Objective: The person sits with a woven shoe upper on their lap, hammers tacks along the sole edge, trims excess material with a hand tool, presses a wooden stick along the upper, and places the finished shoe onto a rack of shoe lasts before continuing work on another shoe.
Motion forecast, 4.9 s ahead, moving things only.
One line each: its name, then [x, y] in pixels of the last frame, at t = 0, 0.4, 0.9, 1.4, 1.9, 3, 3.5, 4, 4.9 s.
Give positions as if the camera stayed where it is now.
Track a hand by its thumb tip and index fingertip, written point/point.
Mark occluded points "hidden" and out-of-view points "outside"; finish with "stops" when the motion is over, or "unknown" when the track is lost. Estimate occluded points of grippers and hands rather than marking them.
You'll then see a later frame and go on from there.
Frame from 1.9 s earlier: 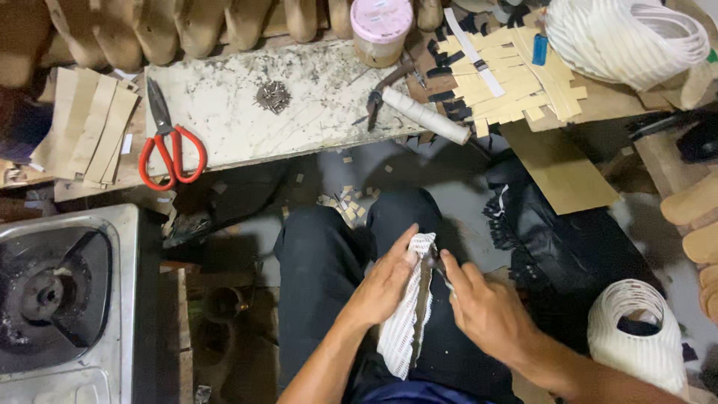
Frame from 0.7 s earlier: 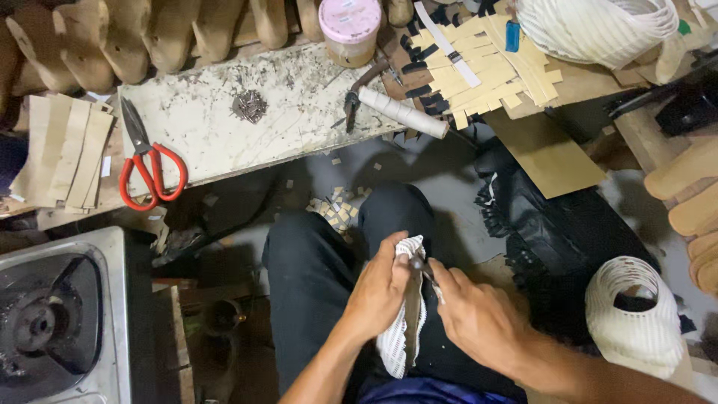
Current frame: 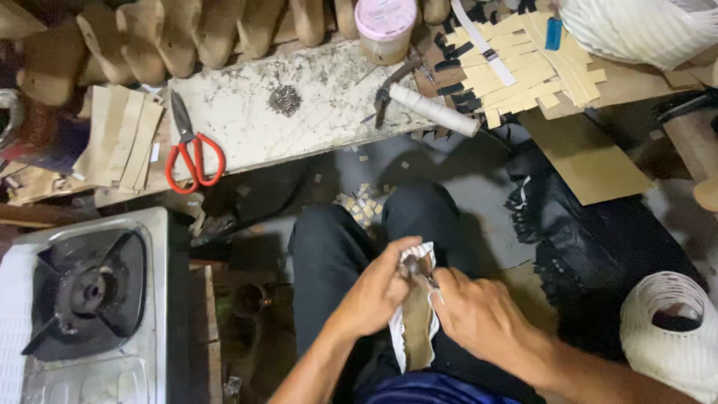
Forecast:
white woven shoe on wooden last: [415, 307] [407, 299] [422, 311] [439, 319] [404, 293] [375, 255] [369, 259] [363, 266] [379, 260]
pincers with white-wrapped handles: [433, 285] [431, 276] [474, 305] [491, 288] [455, 288] [415, 278] [403, 267] [390, 265] [431, 297]
left hand: [405, 278]/[415, 239] [375, 239]/[409, 233] [404, 268]/[427, 253] [423, 283]/[439, 261] [377, 280]/[397, 246] [362, 264]/[357, 229] [357, 267]/[359, 221] [346, 274]/[345, 236] [386, 298]/[366, 243]
right hand: [433, 293]/[441, 280] [438, 293]/[446, 287] [476, 312]/[464, 317] [509, 305]/[482, 282] [452, 301]/[437, 261] [415, 291]/[398, 277] [417, 280]/[386, 234] [374, 273]/[369, 235] [451, 314]/[404, 277]

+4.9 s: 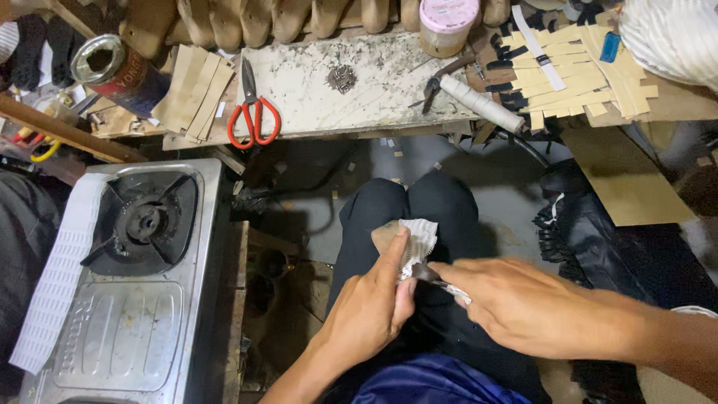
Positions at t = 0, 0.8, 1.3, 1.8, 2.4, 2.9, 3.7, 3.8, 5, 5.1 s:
pincers with white-wrapped handles: [453, 291] [442, 298] [417, 291] [437, 311] [426, 318] [432, 329] [440, 318] [442, 317] [429, 325] [431, 324]
left hand: [408, 286]/[398, 231] [396, 283]/[392, 239] [383, 271]/[382, 233] [395, 295]/[394, 251] [385, 294]/[386, 261] [397, 310]/[391, 261] [401, 311]/[394, 257] [403, 313]/[396, 258] [384, 305]/[391, 268] [384, 309]/[391, 271]
right hand: [470, 310]/[429, 269] [443, 313]/[422, 280] [420, 298]/[409, 254] [444, 331]/[420, 286] [420, 328]/[408, 289] [430, 334]/[414, 327] [451, 334]/[416, 298] [451, 334]/[418, 302] [425, 334]/[416, 304] [431, 335]/[415, 302]

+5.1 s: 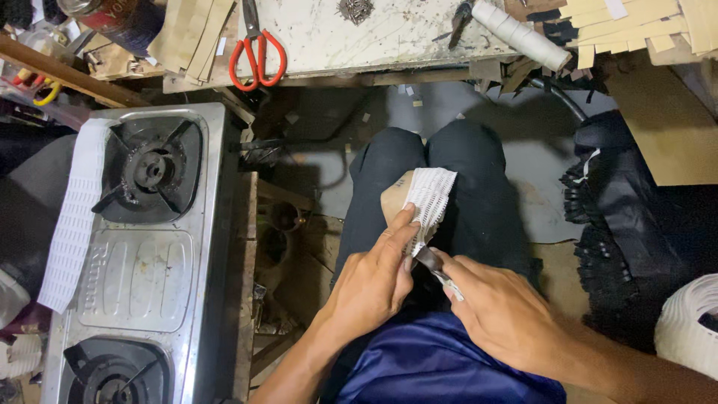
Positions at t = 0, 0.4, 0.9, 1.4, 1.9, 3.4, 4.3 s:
white woven shoe on wooden last: [421, 213] [415, 214] [415, 214] [414, 215] [416, 217] [403, 217] [423, 232]
pincers with white-wrapped handles: [449, 283] [429, 277] [424, 278] [426, 296] [435, 290] [430, 263] [427, 309]
left hand: [399, 265]/[409, 226] [397, 259]/[406, 224] [391, 254]/[397, 221] [389, 253]/[393, 220] [397, 261]/[402, 231] [368, 238]/[374, 214] [426, 165]/[429, 165]
right hand: [448, 294]/[433, 259] [433, 290]/[426, 246] [427, 294]/[421, 253] [424, 298]/[412, 266] [435, 297]/[425, 259] [408, 268]/[414, 261] [500, 59]/[510, 22]

